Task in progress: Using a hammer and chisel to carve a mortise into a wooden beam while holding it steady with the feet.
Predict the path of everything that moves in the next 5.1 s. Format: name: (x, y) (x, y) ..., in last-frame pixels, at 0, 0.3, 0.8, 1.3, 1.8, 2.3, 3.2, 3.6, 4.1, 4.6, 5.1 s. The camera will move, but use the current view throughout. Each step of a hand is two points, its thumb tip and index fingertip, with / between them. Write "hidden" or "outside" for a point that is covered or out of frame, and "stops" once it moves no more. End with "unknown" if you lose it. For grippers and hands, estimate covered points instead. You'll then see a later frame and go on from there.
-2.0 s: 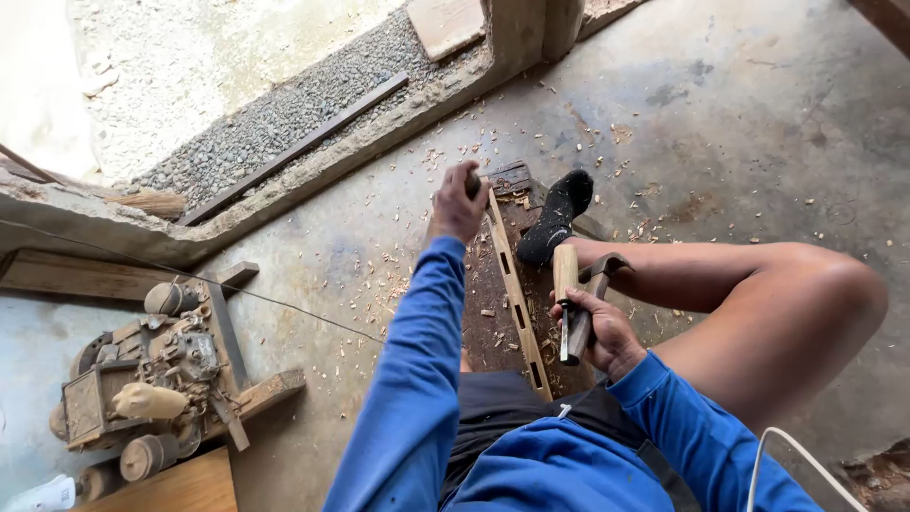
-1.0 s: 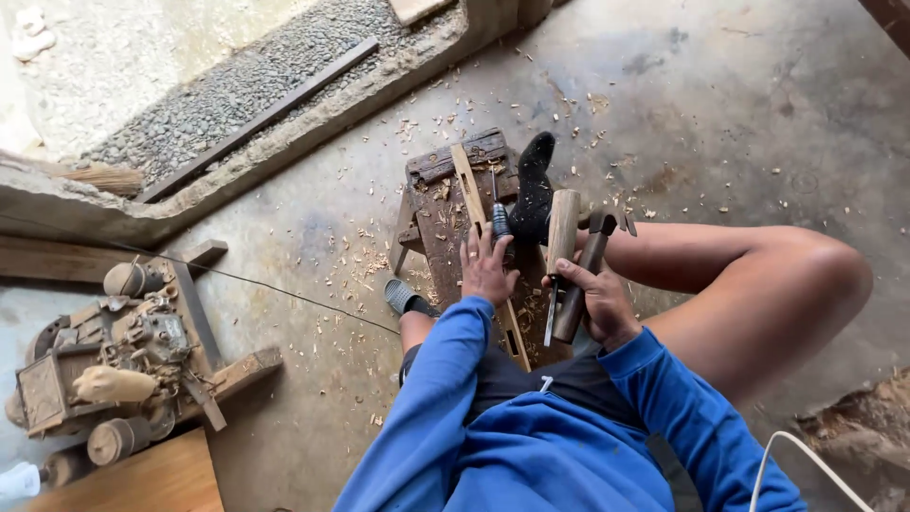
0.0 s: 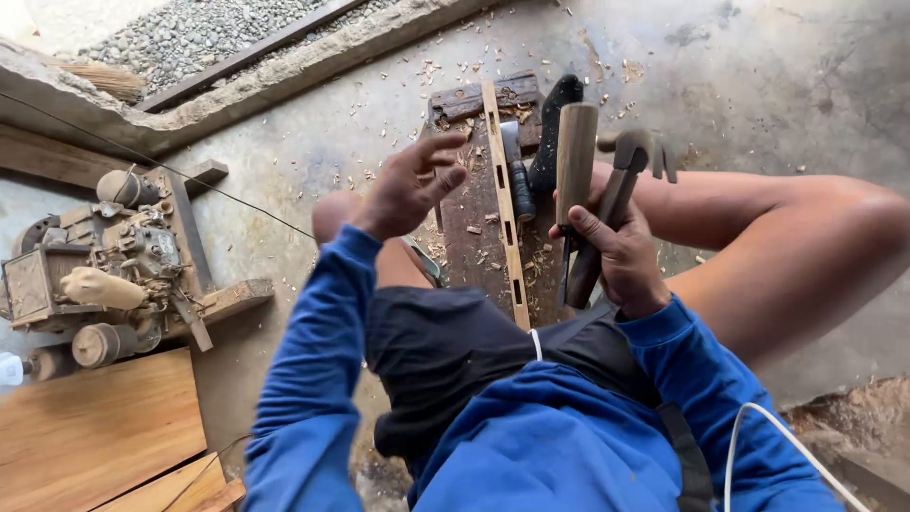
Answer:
claw hammer with dark handle: (614, 199) (570, 32) (549, 84) (549, 155) (531, 149) (504, 185) (492, 164) (495, 186) (504, 199) (512, 245) (506, 187)
chisel with light wooden handle: (573, 185) (509, 37) (407, 8) (432, 75) (465, 118) (465, 123) (467, 127) (479, 142) (483, 152) (489, 158) (386, 24)
left hand: (465, 174)/(465, 139) (498, 36)/(529, 27) (427, 18)/(424, 0) (458, 83)/(444, 54) (491, 135)/(481, 107) (487, 128)/(479, 119) (485, 140)/(481, 125) (493, 152)/(489, 141) (497, 160)/(495, 149) (495, 162)/(495, 150) (403, 6)/(395, 10)
right hand: (577, 210)/(575, 201) (522, 82)/(533, 53) (520, 94)/(526, 101) (521, 168)/(527, 172) (508, 165)/(515, 166) (484, 181)/(505, 157) (494, 185)/(503, 168) (504, 200)/(515, 178) (510, 215)/(525, 204) (520, 223)/(525, 213) (520, 203)/(524, 174)

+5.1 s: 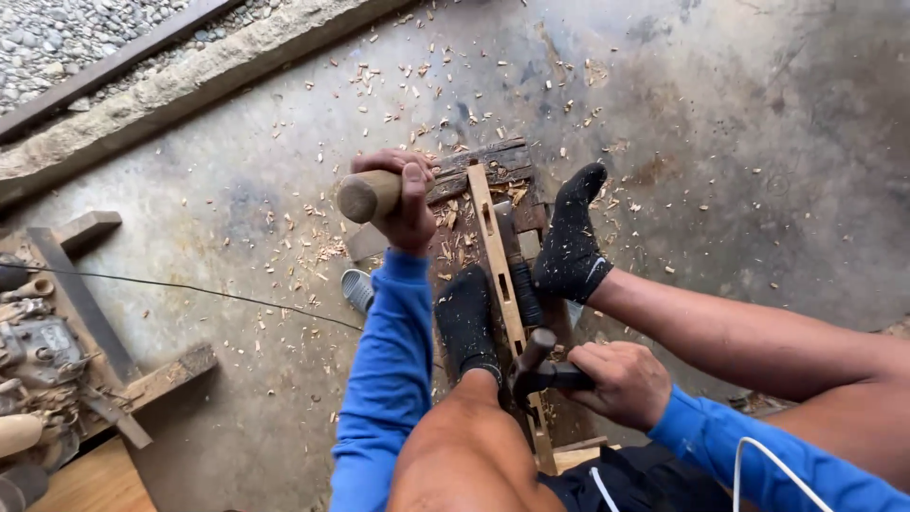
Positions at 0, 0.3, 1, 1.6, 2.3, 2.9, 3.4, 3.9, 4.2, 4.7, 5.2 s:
claw hammer with dark handle: (552, 374) (576, 348) (570, 321) (571, 164) (517, 98) (603, 89) (616, 47) (581, 72) (503, 116) (615, 257) (585, 312)
chisel with light wooden handle: (387, 192) (477, 202) (443, 168) (483, 133) (482, 135) (488, 132) (483, 133) (490, 139) (477, 158) (472, 237) (485, 225)
left hand: (411, 172)/(394, 166) (494, 215)/(476, 193) (483, 156)/(469, 163) (520, 125)/(489, 106) (504, 121)/(477, 108) (504, 123)/(480, 115) (496, 122)/(469, 114) (506, 130)/(480, 120) (505, 145)/(479, 133) (508, 235)/(486, 224) (492, 235)/(487, 217)
right hand: (570, 396)/(573, 363) (566, 375)/(584, 356) (551, 340)/(558, 330) (548, 195)/(561, 191) (509, 119)/(540, 116) (550, 95)/(515, 76) (522, 96)/(515, 83) (530, 71)/(536, 64) (517, 144)/(540, 138) (593, 282)/(601, 270) (567, 340)/(576, 336)

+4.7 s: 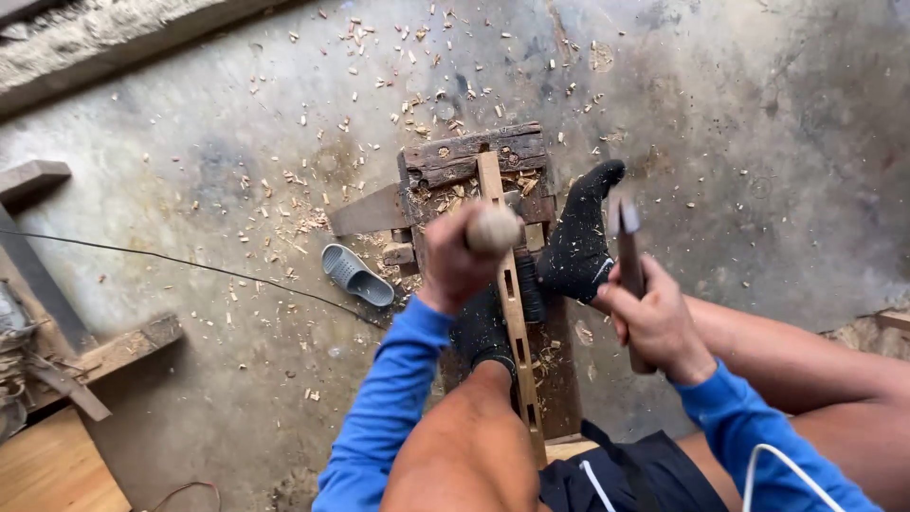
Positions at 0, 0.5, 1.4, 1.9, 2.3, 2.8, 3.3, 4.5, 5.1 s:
claw hammer with dark handle: (628, 263) (586, 312) (603, 232) (598, 89) (579, 111) (620, 311) (594, 313) (586, 307) (600, 278)
chisel with light wooden handle: (486, 232) (491, 213) (453, 110) (487, 118) (526, 182) (488, 213) (395, 156) (510, 178) (522, 188)
left hand: (525, 233)/(502, 219) (498, 224)/(494, 204) (486, 82)/(474, 95) (519, 107)/(498, 107) (554, 193)/(546, 168) (513, 228)/(491, 200) (407, 131)/(388, 122) (549, 180)/(530, 161) (555, 193)/(545, 178)
right hand: (603, 286)/(612, 275) (566, 341)/(574, 336) (586, 245)/(593, 234) (584, 37)/(576, 39) (564, 156)/(593, 135) (600, 318)/(606, 313) (576, 325)/(584, 325) (569, 325)/(573, 321) (586, 299)/(588, 292)

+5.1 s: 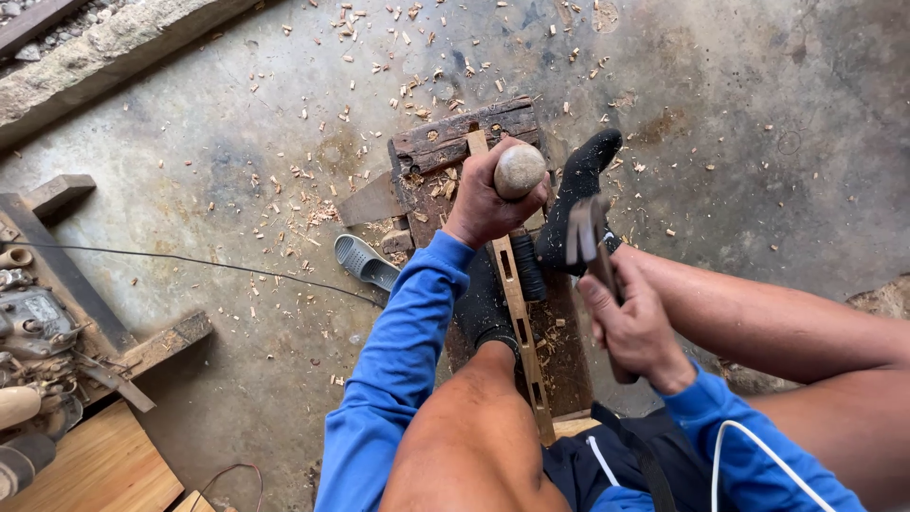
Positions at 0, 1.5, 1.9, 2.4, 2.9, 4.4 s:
claw hammer with dark handle: (600, 266) (577, 307) (583, 302) (573, 305) (581, 307) (599, 305)
chisel with light wooden handle: (512, 178) (518, 137) (448, 146) (470, 153) (476, 178) (526, 256)
left hand: (547, 180)/(535, 165) (557, 170)/(551, 149) (465, 155)/(452, 113) (507, 166)/(460, 122) (527, 177)/(499, 149) (557, 275)/(555, 249)
right hand: (586, 289)/(590, 280) (569, 337)/(569, 338) (572, 323)/(576, 334) (564, 325)/(567, 338) (569, 324)/(565, 327) (588, 322)/(587, 329)

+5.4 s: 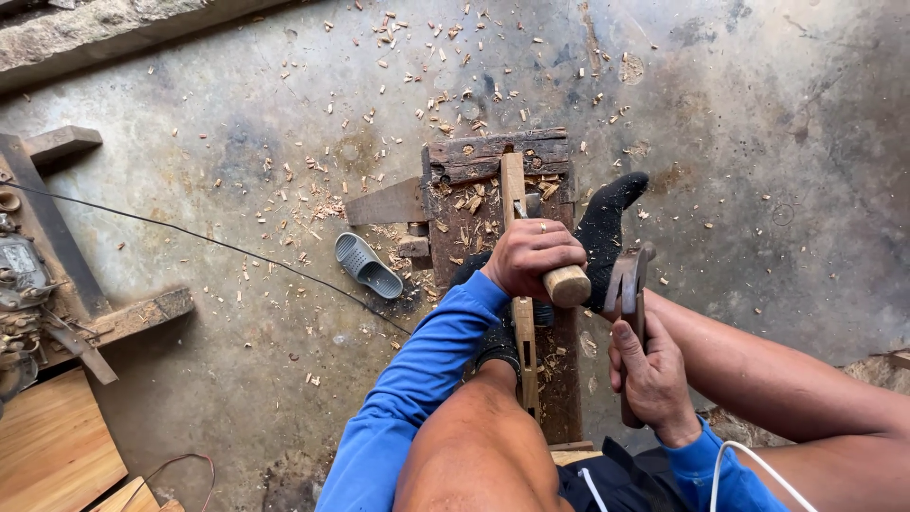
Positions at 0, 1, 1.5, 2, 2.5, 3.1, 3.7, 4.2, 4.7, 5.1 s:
claw hammer with dark handle: (630, 310) (586, 219) (602, 361) (598, 372) (625, 441) (561, 404) (529, 378) (565, 407) stops
chisel with light wooden handle: (552, 265) (512, 198) (542, 226) (521, 325) (520, 301) (520, 308) (515, 301) (518, 306) (532, 311) (529, 279)
left hand: (579, 284)/(581, 261) (554, 196)/(546, 165) (574, 218)/(566, 206) (553, 336)/(543, 329) (550, 307)/(544, 306) (543, 308)/(543, 307) (531, 312)/(542, 304) (537, 313)/(539, 309) (532, 331)/(551, 321) (549, 304)/(552, 296)
right hand: (621, 325)/(610, 324) (577, 256)/(605, 245) (589, 382)/(583, 378) (587, 400)/(583, 384) (588, 441)/(603, 420) (555, 443)/(578, 414) (545, 400)/(565, 377) (556, 429)/(571, 415) (551, 444)/(564, 426) (551, 441)/(557, 424)

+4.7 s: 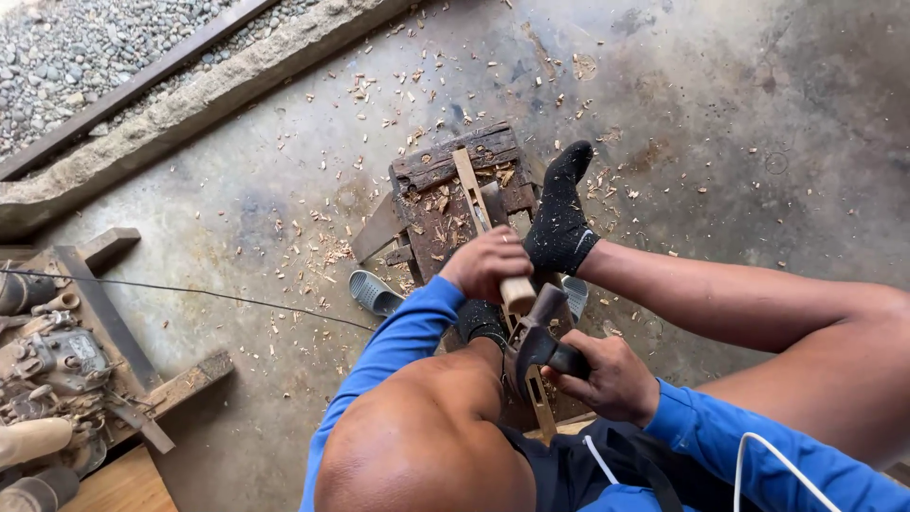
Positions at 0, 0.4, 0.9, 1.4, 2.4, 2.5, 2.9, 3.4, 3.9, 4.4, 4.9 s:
claw hammer with dark handle: (555, 351) (552, 348) (544, 339) (529, 321) (529, 312) (523, 334) (563, 405) (533, 334) (567, 300) (553, 287) (571, 202)
chisel with light wooden handle: (509, 270) (494, 240) (492, 276) (491, 275) (495, 277) (495, 277) (493, 282) (456, 185) (433, 143) (445, 166) (449, 146)
left hand: (516, 290)/(526, 273) (520, 258)/(516, 247) (508, 290)/(513, 275) (505, 285)/(511, 273) (504, 285)/(513, 276) (505, 286)/(513, 277) (504, 285)/(514, 276) (480, 180)/(476, 173) (470, 131)/(455, 134) (477, 155)/(466, 157) (483, 143)/(475, 143)
right hand: (550, 378)/(560, 360) (550, 377)/(553, 360) (540, 370)/(543, 356) (535, 360)/(546, 334) (552, 353)/(566, 335) (552, 315)/(559, 313) (562, 344)/(566, 335) (550, 342)/(564, 319) (553, 323)/(571, 313) (540, 308)/(558, 297) (540, 228)/(554, 221)

